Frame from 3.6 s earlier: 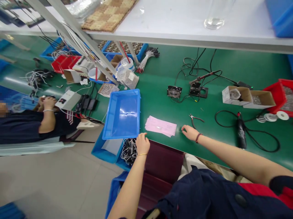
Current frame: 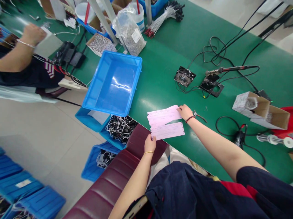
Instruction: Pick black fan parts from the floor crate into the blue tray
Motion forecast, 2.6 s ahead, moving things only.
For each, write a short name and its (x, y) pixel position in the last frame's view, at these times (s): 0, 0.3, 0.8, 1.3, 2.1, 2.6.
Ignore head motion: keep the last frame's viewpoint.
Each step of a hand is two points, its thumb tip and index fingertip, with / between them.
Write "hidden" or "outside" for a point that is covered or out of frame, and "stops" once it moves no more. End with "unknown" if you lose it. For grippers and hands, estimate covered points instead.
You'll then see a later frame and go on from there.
right hand: (178, 109)/(178, 110) (179, 108)/(178, 109) (186, 112)/(188, 117) (191, 129)/(192, 133) (175, 108)/(175, 104) (177, 107)/(177, 107)

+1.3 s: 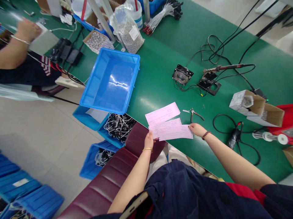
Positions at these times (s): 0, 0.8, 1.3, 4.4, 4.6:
stack of pink paper slips: (168, 130) (167, 133) (167, 134) (160, 118) (160, 116)
single pink paper slip: (163, 114) (162, 115) (162, 115) hidden (170, 99)
left hand: (150, 130)/(155, 133) (154, 137)/(154, 137) (154, 137)/(154, 136) (148, 113)/(146, 111) (159, 107)/(163, 113)
right hand: (189, 127)/(190, 131) (173, 106)/(173, 102) (175, 106)/(175, 106) unknown

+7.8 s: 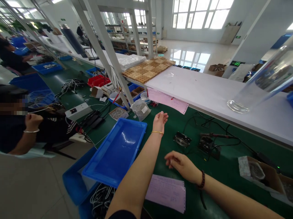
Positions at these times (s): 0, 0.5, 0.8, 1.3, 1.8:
empty blue plastic tray: (118, 151) (118, 151) (118, 151) (118, 151) (120, 165)
stack of pink paper slips: (167, 193) (168, 192) (161, 193) outside outside
left hand: (162, 113)/(163, 114) (158, 218)/outside (162, 205)/(162, 211) outside outside
right hand: (170, 163)/(165, 162) (187, 205)/(182, 193) (168, 200)/(164, 187) (141, 175)/(144, 177) (135, 170)/(137, 168)

